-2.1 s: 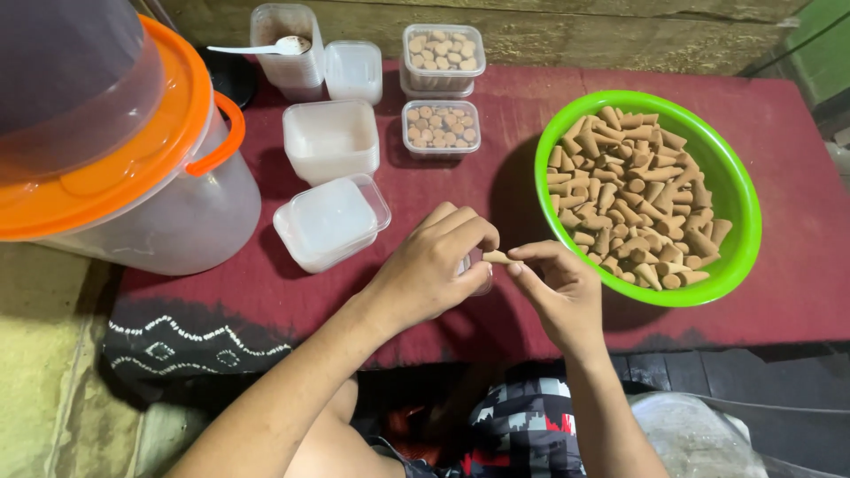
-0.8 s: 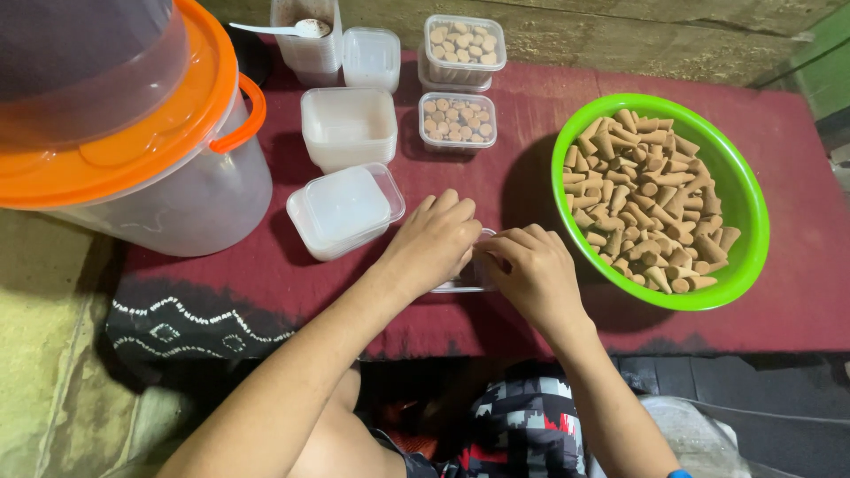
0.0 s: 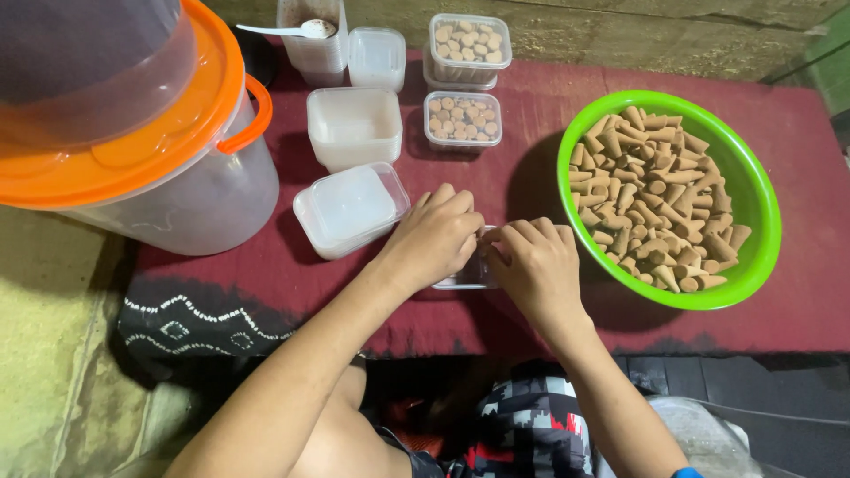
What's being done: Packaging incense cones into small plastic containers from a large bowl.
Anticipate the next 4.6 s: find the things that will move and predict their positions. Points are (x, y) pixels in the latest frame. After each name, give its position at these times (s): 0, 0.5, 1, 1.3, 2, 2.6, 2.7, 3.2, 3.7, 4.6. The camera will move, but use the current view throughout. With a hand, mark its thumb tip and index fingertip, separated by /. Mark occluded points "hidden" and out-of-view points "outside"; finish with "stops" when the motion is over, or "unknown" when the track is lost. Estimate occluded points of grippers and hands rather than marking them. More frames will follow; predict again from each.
left hand: (470, 237)/(467, 238) (469, 237)/(466, 237) (468, 240)/(464, 238) (451, 224)/(450, 227) (452, 223)/(444, 230) (459, 227)/(448, 229) (464, 228)/(447, 233) (510, 237)/(504, 231) (637, 195)/(633, 191) (614, 222)/(633, 219)
right hand: (493, 251)/(493, 243) (493, 259)/(493, 226) (489, 254)/(491, 228) (484, 253)/(482, 218) (491, 277)/(494, 230) (481, 299)/(492, 229) (490, 297)/(498, 234) (685, 256)/(676, 241) (702, 229)/(703, 211) (669, 239)/(668, 226)

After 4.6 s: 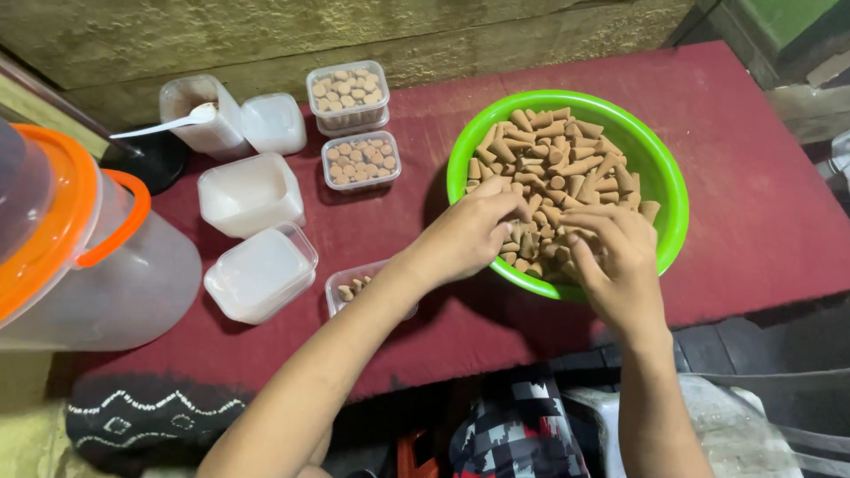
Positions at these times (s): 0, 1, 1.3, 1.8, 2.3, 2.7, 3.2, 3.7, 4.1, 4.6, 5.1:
tan incense cone: hidden (392, 302) (515, 272) hidden hidden hidden hidden hidden hidden hidden hidden
tan incense cone: hidden hidden hidden hidden hidden hidden (525, 175) (424, 295) (373, 305) hidden hidden
left hand: (511, 228)/(528, 222) (362, 322)/(368, 291) (365, 317)/(372, 304) (471, 286)/(471, 266) (518, 176)/(513, 169) (514, 171)/(512, 167) (516, 189)/(507, 174) (424, 299)/(419, 293) (334, 305)/(325, 304) (338, 300)/(329, 297) (336, 300)/(332, 295)
right hand: (566, 233)/(559, 222) (404, 310)/(398, 302) (520, 275)/(513, 265) (597, 237)/(590, 215) (580, 182)/(569, 173) (571, 181)/(563, 172) (563, 194)/(551, 178) (442, 290)/(435, 279) (383, 306)/(371, 288) (347, 315)/(330, 299) (351, 315)/(340, 302)

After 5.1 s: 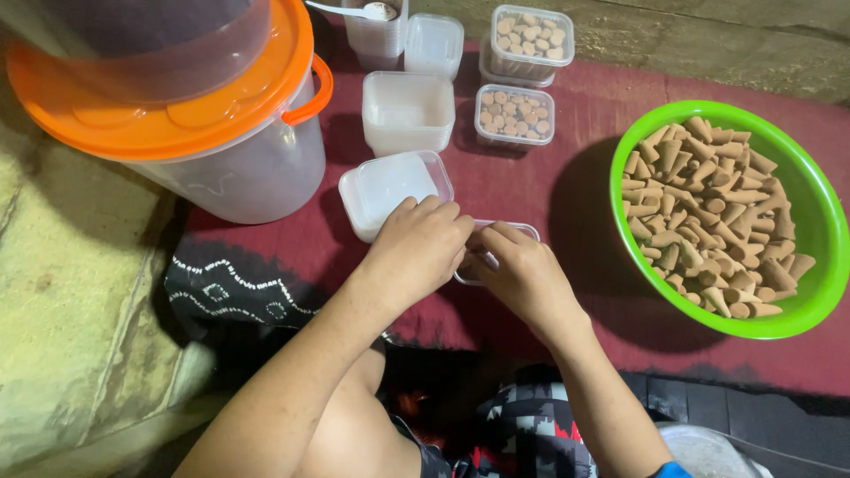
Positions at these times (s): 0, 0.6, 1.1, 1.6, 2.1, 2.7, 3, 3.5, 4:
left hand: (460, 245)/(457, 239) (466, 249)/(464, 245) (465, 249)/(463, 246) (470, 241)/(465, 238) (444, 241)/(449, 237) (460, 245)/(464, 215) (469, 244)/(469, 217) (477, 239)/(481, 213) (533, 268)/(540, 240)
right hand: (472, 265)/(471, 248) (514, 276)/(511, 270) (474, 297)/(484, 270) (468, 293)/(472, 263) (466, 292)/(467, 258) (515, 290)/(527, 230) (509, 291)/(527, 228) (546, 331)/(560, 309) (529, 339)/(533, 316)

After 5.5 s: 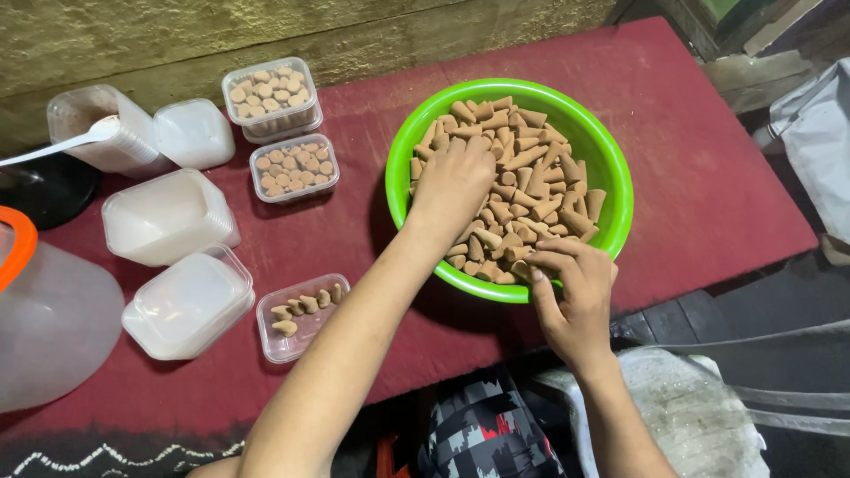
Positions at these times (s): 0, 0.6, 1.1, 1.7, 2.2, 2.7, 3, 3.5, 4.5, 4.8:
tan incense cone: hidden (442, 291) (349, 365) (305, 334) (291, 327) (284, 333) (293, 328) (296, 323) hidden hidden
left hand: (480, 166)/(479, 172) (426, 293)/(430, 290) (335, 367)/(338, 350) (231, 317)/(235, 318) (255, 302)/(257, 300) (245, 296)/(247, 298) (253, 297)/(253, 298) (260, 300)/(260, 296) (287, 323)/(285, 315) (292, 320)/(290, 311)
right hand: (533, 270)/(526, 257) (528, 285)/(525, 268) (369, 375)/(362, 355) (308, 344)/(294, 326) (299, 334)/(278, 312) (299, 339)/(285, 332) (310, 331)/(301, 322) (312, 328)/(310, 318) stops

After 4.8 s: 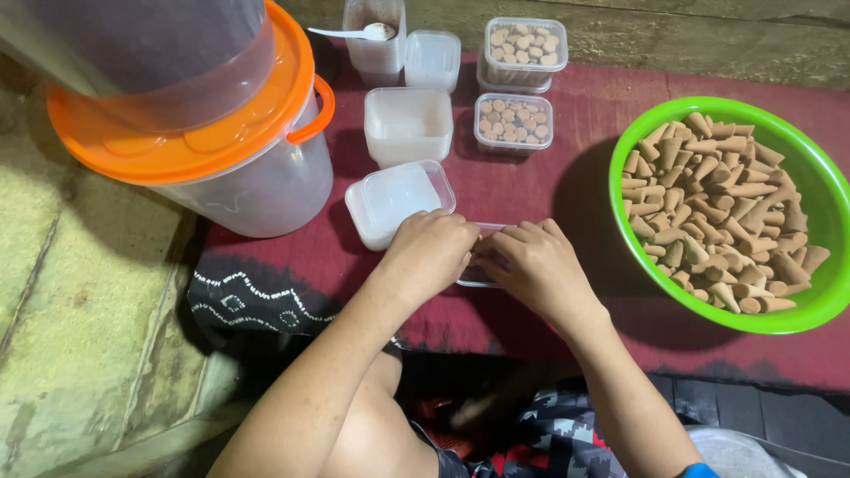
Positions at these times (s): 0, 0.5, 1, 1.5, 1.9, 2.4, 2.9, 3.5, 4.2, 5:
left hand: (463, 255)/(465, 246) (464, 251)/(460, 249) (477, 253)/(471, 250) (474, 255)/(471, 254) (476, 254)/(473, 253) (470, 258)/(469, 258) (469, 260)/(465, 256) (468, 264)/(471, 256) (480, 242)/(473, 245) (496, 246)/(492, 247)
right hand: (485, 266)/(490, 253) (483, 266)/(491, 255) (509, 285)/(542, 222) (499, 291)/(530, 223) (507, 285)/(520, 233) (506, 288)/(529, 224) (503, 287)/(526, 223) (503, 288)/(522, 227) stops

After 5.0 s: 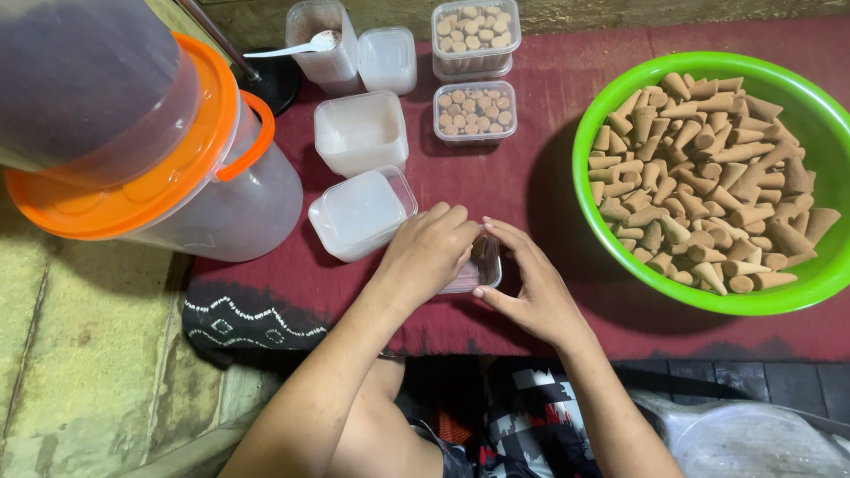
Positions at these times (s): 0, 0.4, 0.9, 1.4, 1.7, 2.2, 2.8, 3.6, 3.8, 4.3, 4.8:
left hand: (467, 244)/(463, 246) (466, 244)/(464, 244) (485, 240)/(477, 246) (479, 241)/(474, 242) (469, 240)/(461, 246) (477, 238)/(465, 244) (482, 235)/(473, 240) (515, 224)/(490, 231) (571, 243)/(557, 241) (672, 239)/(652, 228) (673, 226)/(698, 179)
right hand: (474, 291)/(483, 224) (473, 290)/(484, 225) (476, 293)/(493, 218) (476, 294)/(491, 220) (474, 293)/(488, 221) (475, 292)/(490, 222) (475, 293)/(492, 218) (523, 319)/(515, 305) (665, 301)/(664, 279) (762, 260)/(759, 233) (740, 259)/(731, 231)

